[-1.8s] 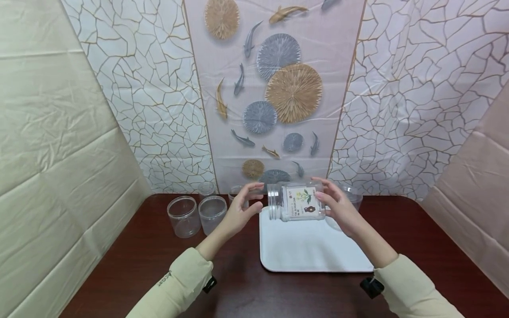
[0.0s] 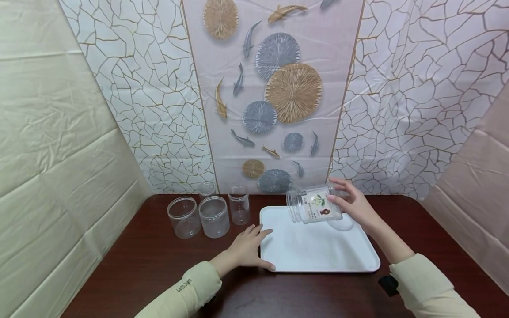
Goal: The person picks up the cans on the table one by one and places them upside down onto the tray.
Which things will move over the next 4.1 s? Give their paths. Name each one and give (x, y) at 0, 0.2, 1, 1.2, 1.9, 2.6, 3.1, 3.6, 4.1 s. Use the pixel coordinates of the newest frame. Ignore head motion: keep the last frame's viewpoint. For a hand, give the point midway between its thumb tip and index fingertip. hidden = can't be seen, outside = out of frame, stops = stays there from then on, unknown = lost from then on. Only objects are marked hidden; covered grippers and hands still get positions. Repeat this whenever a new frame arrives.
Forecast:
square clear plastic jar with picture label: (316, 205) (317, 205) (317, 208) (319, 209) (328, 212) (335, 214) (343, 220) (350, 226) (355, 233)
right hand: (334, 186) (335, 187) (334, 189) (333, 190) (335, 193) (336, 199) (339, 204) (345, 213) (349, 220)

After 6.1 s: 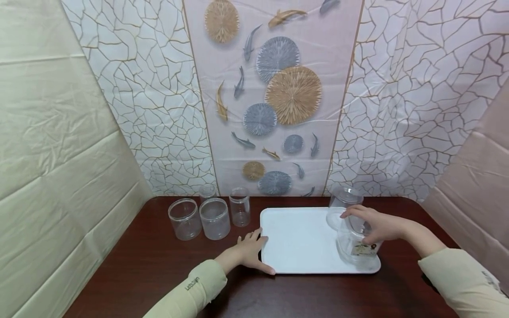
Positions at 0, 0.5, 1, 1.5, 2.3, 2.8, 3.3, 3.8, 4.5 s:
left hand: (277, 251) (276, 252) (276, 251) (276, 251) (272, 245) (265, 237) (257, 226) (252, 210) (250, 190)
right hand: (355, 231) (355, 230) (355, 231) (348, 224) (344, 209) (337, 203) (335, 199) (325, 206) (312, 218)

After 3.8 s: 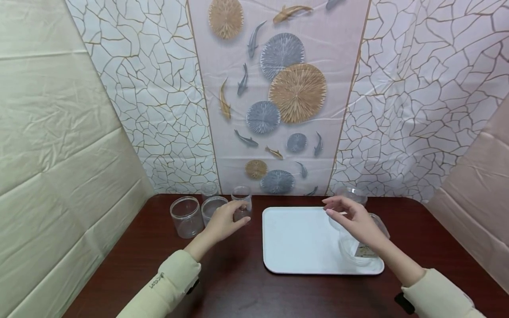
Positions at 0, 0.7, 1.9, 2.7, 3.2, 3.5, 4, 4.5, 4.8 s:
tall narrow clear plastic jar: (242, 204) (242, 204) (242, 204) (245, 205) (246, 205) (249, 201) (253, 192) (259, 191) (265, 189)
left hand: (255, 210) (252, 189) (258, 193) (256, 193) (255, 196) (254, 193) (255, 186) stops
right hand: (329, 206) (315, 218) (305, 231) (307, 228) (310, 222) (313, 218) (316, 211) (319, 205) (320, 201)

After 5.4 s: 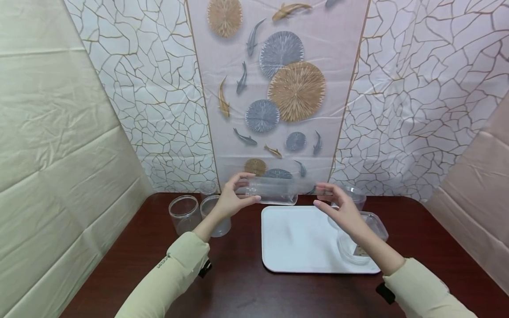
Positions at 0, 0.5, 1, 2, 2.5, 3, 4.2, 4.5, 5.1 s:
tall narrow clear plastic jar: (273, 191) (284, 193) (290, 194) (296, 198) (300, 199) (302, 199) (306, 198) stops
left hand: (262, 186) (270, 189) (275, 194) (280, 198) (278, 202) (278, 215) (275, 244) stops

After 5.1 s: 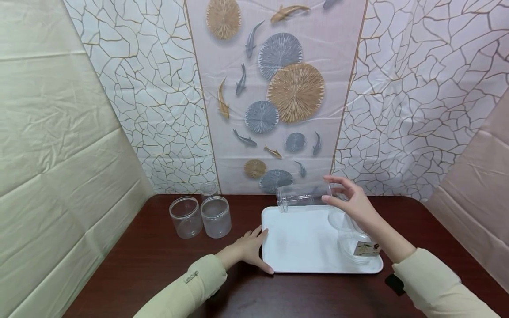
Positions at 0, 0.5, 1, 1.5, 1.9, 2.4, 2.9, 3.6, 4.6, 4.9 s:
tall narrow clear plastic jar: (305, 196) (309, 191) (309, 191) (312, 190) (314, 189) (316, 190) (316, 189) (312, 205) stops
right hand: (327, 186) (330, 180) (322, 180) (321, 176) (320, 176) (319, 178) (314, 180) (310, 193) stops

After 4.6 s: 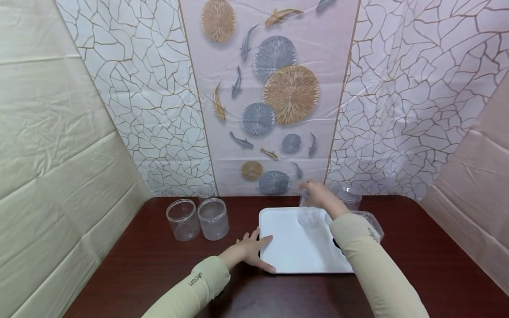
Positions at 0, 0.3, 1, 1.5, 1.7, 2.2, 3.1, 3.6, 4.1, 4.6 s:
right hand: (308, 197) (307, 197) (302, 194) (301, 194) (303, 195) (303, 199) (315, 218) (314, 230) (314, 239) (312, 246)

